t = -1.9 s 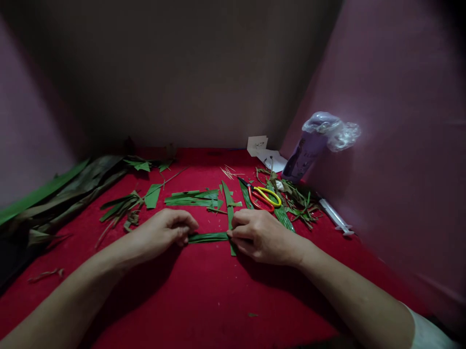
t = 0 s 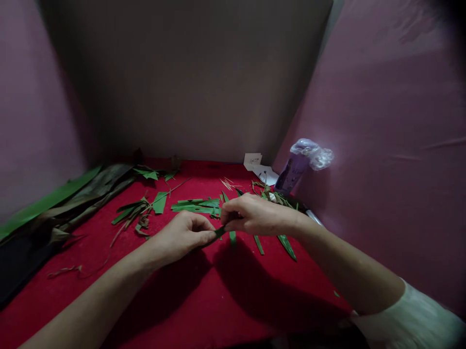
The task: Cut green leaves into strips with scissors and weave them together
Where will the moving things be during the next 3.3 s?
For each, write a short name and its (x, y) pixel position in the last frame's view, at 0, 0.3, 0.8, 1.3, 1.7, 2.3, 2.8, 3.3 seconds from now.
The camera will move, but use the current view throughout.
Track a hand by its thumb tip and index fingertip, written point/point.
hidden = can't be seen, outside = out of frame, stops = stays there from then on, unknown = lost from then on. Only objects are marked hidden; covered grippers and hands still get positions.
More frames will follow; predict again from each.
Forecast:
narrow green leaf strip: (217, 233) (213, 227) (202, 209) (210, 212) (210, 215) (208, 221) stops
left hand: (217, 234)/(214, 244) (214, 230)/(211, 236) (204, 210)/(201, 213) (210, 215)/(209, 220) (213, 215)/(210, 222) (210, 217)/(212, 216) (211, 221)/(216, 209) (209, 219)/(212, 210)
right hand: (230, 227)/(228, 229) (227, 220)/(227, 224) (229, 181)/(224, 188) (216, 200)/(219, 211) (215, 211)/(216, 215) (217, 221)/(206, 216) (219, 223)/(204, 214) (223, 221)/(209, 214)

